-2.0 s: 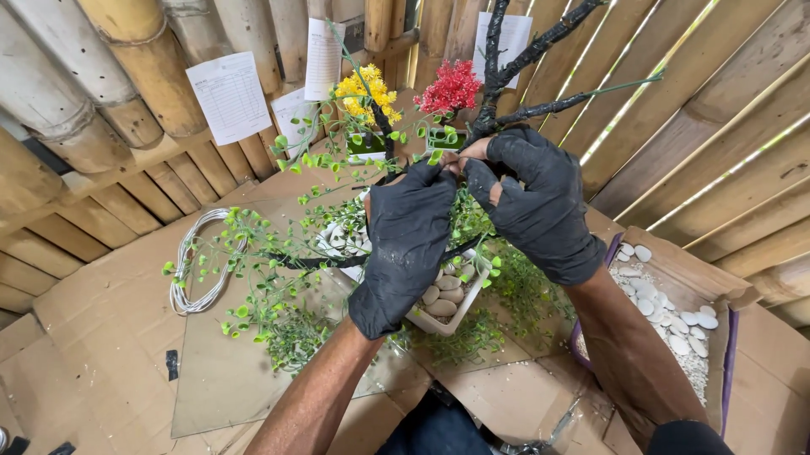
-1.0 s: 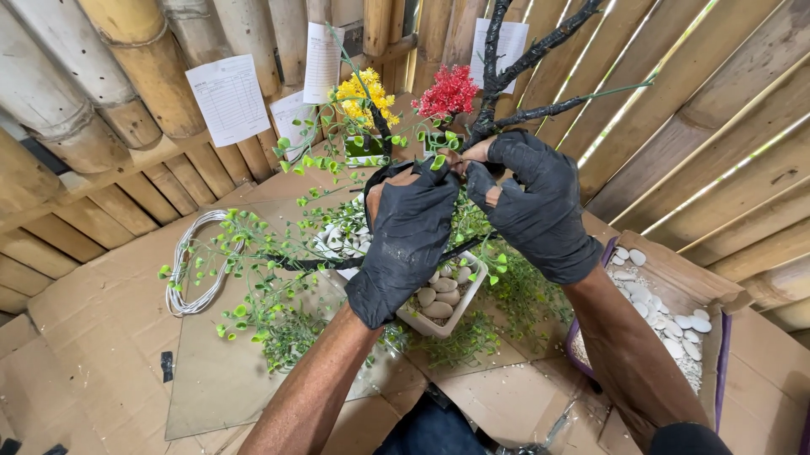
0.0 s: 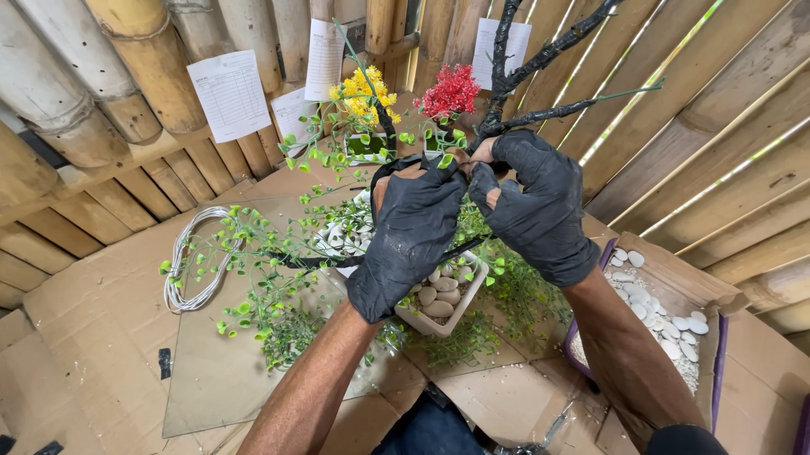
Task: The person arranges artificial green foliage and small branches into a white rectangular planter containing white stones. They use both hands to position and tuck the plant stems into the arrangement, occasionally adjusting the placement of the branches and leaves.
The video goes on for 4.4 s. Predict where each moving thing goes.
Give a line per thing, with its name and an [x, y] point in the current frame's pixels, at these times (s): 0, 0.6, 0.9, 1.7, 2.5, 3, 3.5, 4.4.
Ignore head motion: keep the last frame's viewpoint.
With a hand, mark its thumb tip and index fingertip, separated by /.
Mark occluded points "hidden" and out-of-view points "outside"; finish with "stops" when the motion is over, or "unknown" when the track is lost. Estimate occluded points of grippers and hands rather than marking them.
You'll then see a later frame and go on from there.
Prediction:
small-leaved green foliage sprig: [462, 341] [462, 341] [462, 341] [462, 341] [462, 341] [462, 341] [462, 341] [484, 330]
long green sprig with round leaves: [358, 155] [358, 157] [355, 160] [338, 169] hidden hidden hidden hidden
left hand: [414, 177]/[450, 164] [446, 179]/[454, 169] [424, 189]/[433, 194] [431, 188]/[433, 183] [399, 417]/[399, 419] [399, 355]/[407, 337] [428, 369]/[419, 347] [391, 381]/[370, 403]
right hand: [481, 164]/[478, 158] [482, 165]/[476, 161] [493, 163]/[482, 152] [605, 188]/[590, 179] [542, 361]/[537, 352] [461, 378]/[469, 366] [454, 369]/[461, 354] [510, 331]/[512, 336]

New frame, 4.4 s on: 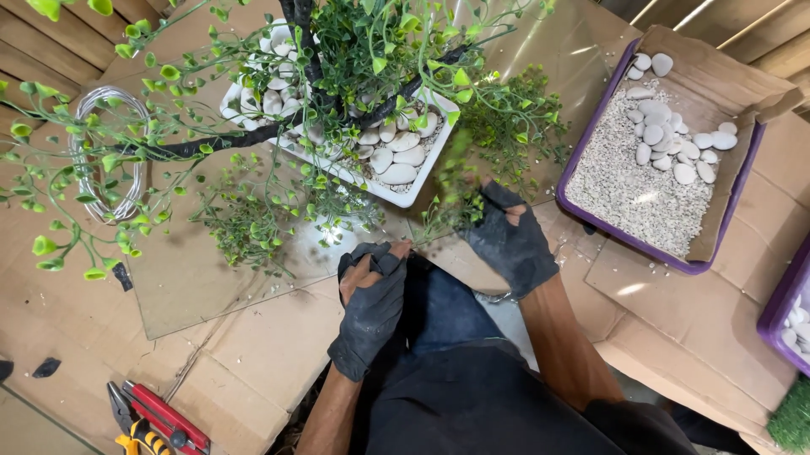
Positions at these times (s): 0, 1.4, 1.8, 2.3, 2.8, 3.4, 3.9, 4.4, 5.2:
green sprig with bright round leaves: [445, 202] [444, 202] [480, 217] [482, 183] [468, 160] [505, 89] outside outside outside
small-leaved green foliage sprig: [466, 183] [488, 180] [509, 186] hidden hidden [472, 281] stops
left hand: [363, 256]/[344, 281] [406, 243]/[400, 226] [439, 263]/[423, 243] [432, 260]/[404, 238] [423, 223]/[379, 200] [390, 160]/[364, 107] [371, 89]/[312, 4] [269, 19]/outside outside
right hand: [489, 183]/[492, 189] [503, 164]/[529, 141] [516, 169]/[531, 148] [484, 239]/[487, 221] [460, 256]/[467, 215] [431, 160]/[476, 165] [387, 64]/[413, 46] outside outside

